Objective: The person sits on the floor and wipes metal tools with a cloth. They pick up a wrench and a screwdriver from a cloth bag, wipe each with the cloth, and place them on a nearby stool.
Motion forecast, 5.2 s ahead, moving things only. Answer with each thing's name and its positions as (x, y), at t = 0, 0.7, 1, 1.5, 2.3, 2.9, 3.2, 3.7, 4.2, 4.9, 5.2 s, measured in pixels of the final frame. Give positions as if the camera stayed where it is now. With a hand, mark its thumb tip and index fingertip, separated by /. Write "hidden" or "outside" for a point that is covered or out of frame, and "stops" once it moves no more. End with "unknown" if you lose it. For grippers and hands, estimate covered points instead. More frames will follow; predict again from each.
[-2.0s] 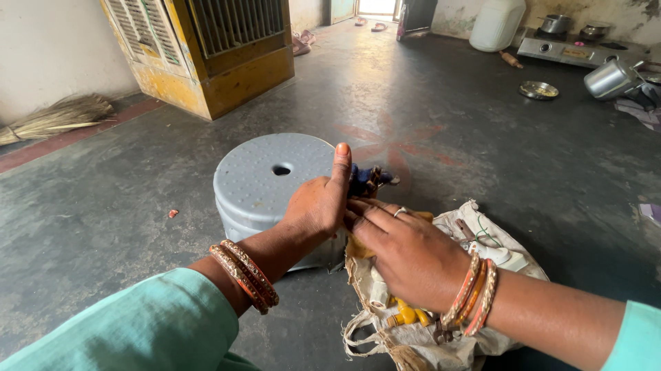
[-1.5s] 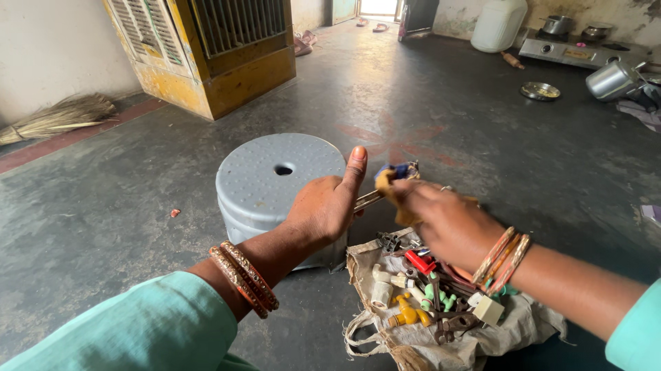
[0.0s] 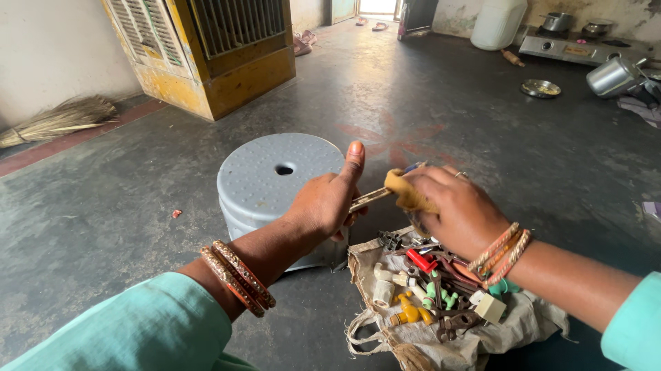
metal open-ended wrench: (372, 197) (388, 192) (386, 216) (386, 190) (391, 184) (366, 196) (371, 196) (376, 201) (370, 191) (368, 190) (373, 203)
yellow cloth with blue pattern: (411, 194) (414, 192) (421, 205) (421, 185) (434, 186) (398, 200) (389, 214) (402, 212) (389, 245) (390, 242) (411, 232)
left hand: (355, 144)/(356, 220) (393, 190)/(368, 216) (385, 229)/(361, 247) (384, 198)/(385, 208) (394, 180)/(394, 203) (383, 165)/(385, 166) (372, 145)/(383, 160) (383, 154)/(388, 168) (369, 146)/(371, 162) (359, 145)/(360, 165) (354, 174)/(341, 147)
right hand: (423, 215)/(404, 179) (422, 210)/(410, 178) (440, 209)/(421, 185) (430, 186)/(418, 163) (432, 155)/(427, 159) (385, 177)/(376, 166) (381, 211)/(370, 196) (390, 185)/(382, 186) (373, 238)/(374, 237) (377, 240)/(377, 234) (402, 240)/(409, 227)

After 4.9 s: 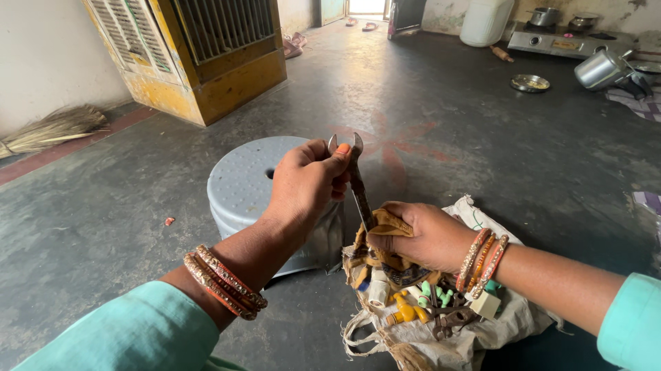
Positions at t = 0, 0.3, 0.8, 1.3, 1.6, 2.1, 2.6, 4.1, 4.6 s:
metal open-ended wrench: (358, 192) (364, 204) (356, 228) (326, 269) (299, 268) (300, 268) (290, 269) (314, 268) (311, 237)
yellow cloth with blue pattern: (382, 243) (403, 232) (393, 234) (364, 272) (321, 278) (336, 264) (317, 279) (344, 273) (376, 214)
left hand: (348, 147)/(349, 167) (344, 176)/(330, 149) (337, 235)/(333, 236) (314, 267)/(281, 281) (299, 274)/(273, 289) (296, 266)/(265, 286) (284, 269)/(258, 280) (307, 269)/(280, 276) (300, 236)/(284, 268)
right hand: (369, 241)/(370, 236) (394, 241)/(401, 227) (402, 244)/(385, 220) (366, 280)/(352, 256) (312, 292)/(303, 260) (345, 268)/(324, 243) (310, 287)/(301, 265) (342, 285)/(332, 260) (367, 179)/(364, 190)

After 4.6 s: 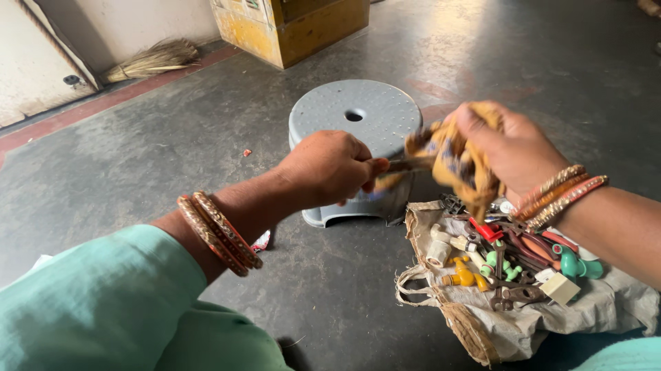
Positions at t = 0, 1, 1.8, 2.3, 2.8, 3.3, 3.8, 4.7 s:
metal open-ended wrench: (396, 166) (406, 149) (402, 160) (403, 165) (418, 154) (409, 145) (416, 144) (400, 119)
yellow cloth with blue pattern: (465, 157) (482, 124) (424, 161) (422, 166) (443, 169) (430, 176) (422, 179) (427, 192)
left hand: (386, 162)/(363, 192) (390, 101)/(389, 177) (399, 102)/(379, 154) (412, 115)/(393, 159) (406, 137)/(401, 135) (403, 109)/(394, 104) (415, 129)/(406, 121) (419, 130)/(414, 149)
right hand: (463, 117)/(455, 131) (468, 130)/(475, 106) (428, 170)/(413, 137) (418, 165)/(420, 153) (427, 183)/(434, 150) (420, 188)/(422, 146) (416, 190)/(420, 150) (408, 183)/(406, 154)

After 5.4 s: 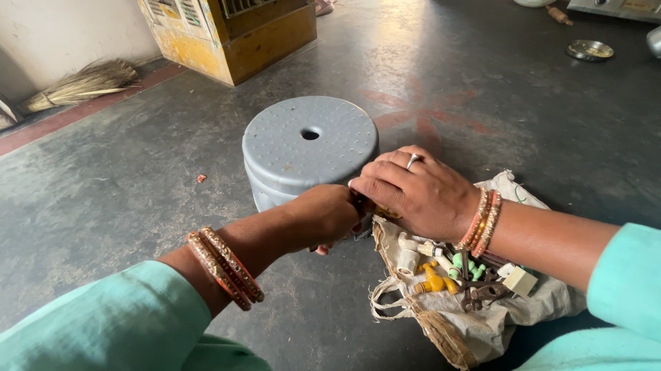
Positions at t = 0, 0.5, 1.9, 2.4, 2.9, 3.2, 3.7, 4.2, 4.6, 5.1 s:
metal open-ended wrench: (356, 200) (370, 199) (366, 186) (347, 186) (362, 183) (361, 185) (361, 188) (363, 205) (364, 219) (371, 207)
yellow cloth with blue pattern: (384, 209) (392, 167) (387, 167) (366, 216) (389, 184) (389, 188) (389, 194) (381, 233) (405, 230) (387, 229)
left hand: (369, 203)/(351, 234) (371, 204)/(357, 227) (370, 208)/(363, 227) (366, 209)/(360, 223) (375, 208)/(365, 224) (369, 209)/(364, 222) (359, 205)/(359, 215) (381, 174)/(345, 227) (361, 231)/(343, 225) (361, 213)/(363, 210)
right hand: (377, 196)/(354, 180) (375, 167)/(382, 150) (383, 173)/(369, 150) (371, 211)/(360, 156) (395, 188)/(379, 136) (374, 198)/(343, 165) (400, 187)/(366, 162) (364, 219)/(369, 206) (389, 231)/(379, 210) (371, 225)/(372, 206)

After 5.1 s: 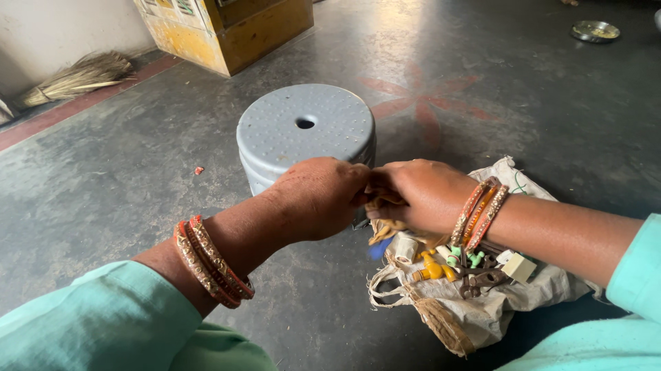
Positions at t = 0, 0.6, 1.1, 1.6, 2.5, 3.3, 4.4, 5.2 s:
metal open-ended wrench: (368, 192) (357, 183) (349, 172) (340, 162) (343, 156) (340, 165) (358, 219) (360, 181)
yellow cloth with blue pattern: (384, 214) (392, 183) (352, 210) (370, 190) (381, 189) (372, 201) (384, 231) (434, 192)
left hand: (357, 199)/(359, 195) (346, 187)/(337, 208) (337, 177)/(341, 190) (317, 153)/(327, 165) (318, 128)/(331, 168) (322, 134)/(330, 174) (348, 221)/(336, 244) (344, 177)/(337, 210)
right hand: (368, 210)/(369, 192) (399, 191)/(386, 174) (349, 211)/(330, 157) (365, 194)/(354, 145) (373, 188)/(360, 138) (364, 201)/(355, 152) (375, 237)/(373, 215) (407, 152)/(400, 158)

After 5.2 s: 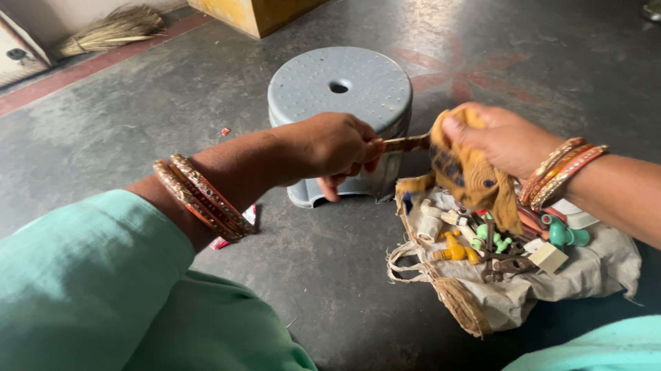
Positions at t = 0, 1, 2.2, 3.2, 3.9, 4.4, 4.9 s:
metal open-ended wrench: (395, 145) (415, 140) (394, 144) (374, 99) (371, 60) outside (345, 73)
yellow cloth with blue pattern: (468, 167) (446, 175) (451, 197) (471, 168) (458, 112) (443, 34) (409, 109)
left hand: (378, 139)/(367, 173) (406, 155)/(416, 166) (385, 93)/(382, 97) (336, 48)/(334, 64) (300, 45)/(287, 28) (323, 5)/outside (311, 83)/(310, 65)
right hand: (445, 121)/(436, 130) (421, 113)/(404, 132) (411, 187)/(418, 179) (437, 146)/(428, 144) (441, 51)/(434, 71) outside (383, 74)/(391, 85)

